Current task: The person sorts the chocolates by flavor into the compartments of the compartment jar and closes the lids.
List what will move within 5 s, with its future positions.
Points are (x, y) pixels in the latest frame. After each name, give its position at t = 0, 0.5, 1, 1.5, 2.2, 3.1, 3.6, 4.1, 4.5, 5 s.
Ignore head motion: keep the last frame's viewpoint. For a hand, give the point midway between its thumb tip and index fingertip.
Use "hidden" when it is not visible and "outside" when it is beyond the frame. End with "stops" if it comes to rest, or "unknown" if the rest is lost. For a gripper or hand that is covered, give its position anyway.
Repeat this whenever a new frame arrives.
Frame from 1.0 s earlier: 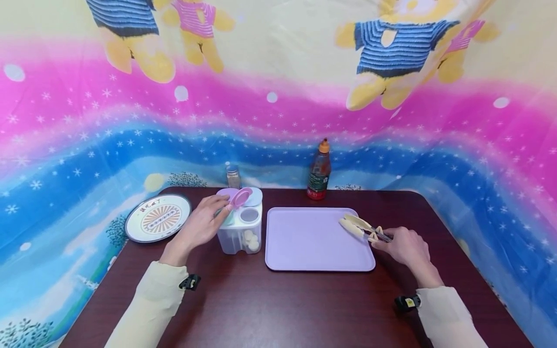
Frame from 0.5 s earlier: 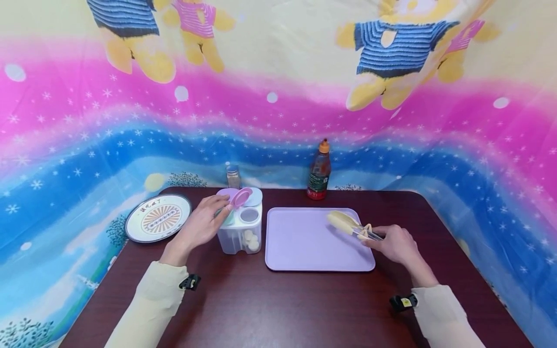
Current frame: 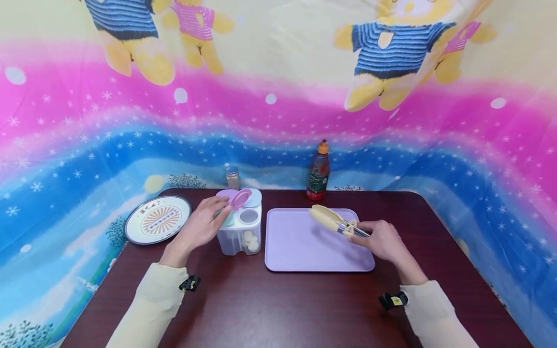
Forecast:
cream-tipped metal tongs: (343, 226) (323, 219) (307, 217) (293, 216) (282, 218) (306, 212) (328, 205) (344, 205) (356, 204) (370, 207)
right hand: (355, 233) (336, 226) (317, 222) (303, 220) (291, 223) (315, 217) (334, 213) (350, 210) (360, 211) (375, 212)

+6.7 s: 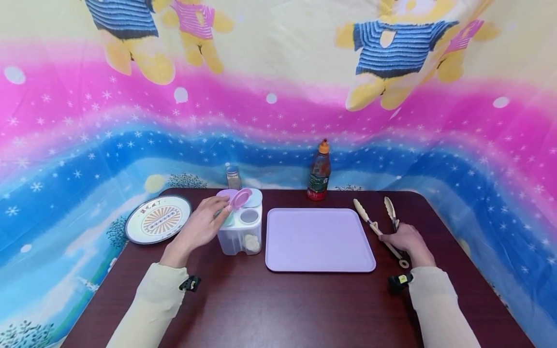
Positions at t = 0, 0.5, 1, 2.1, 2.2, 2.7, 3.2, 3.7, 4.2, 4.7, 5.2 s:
pink flip lid of the compartment jar: (241, 198) (241, 198) (241, 198) (241, 198) (241, 198) (241, 198) (241, 198) (241, 198) (243, 199) (245, 204) (247, 213)
right hand: (395, 235) (397, 227) (380, 220) (316, 211) (311, 210) (289, 210) (275, 206) (263, 202) (254, 198) (255, 202) (260, 213)

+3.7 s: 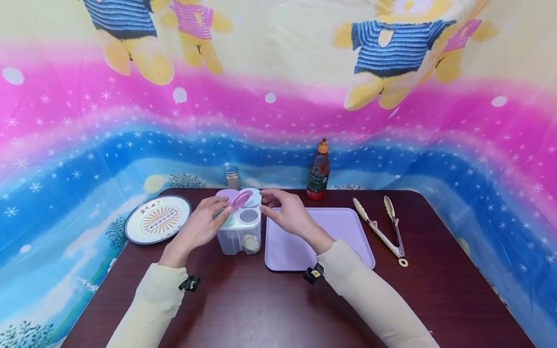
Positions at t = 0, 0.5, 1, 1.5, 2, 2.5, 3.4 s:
pink flip lid of the compartment jar: (241, 198) (242, 199) (244, 204) (246, 213) stops
right hand: (262, 202) (253, 197) (254, 201) (259, 212) stops

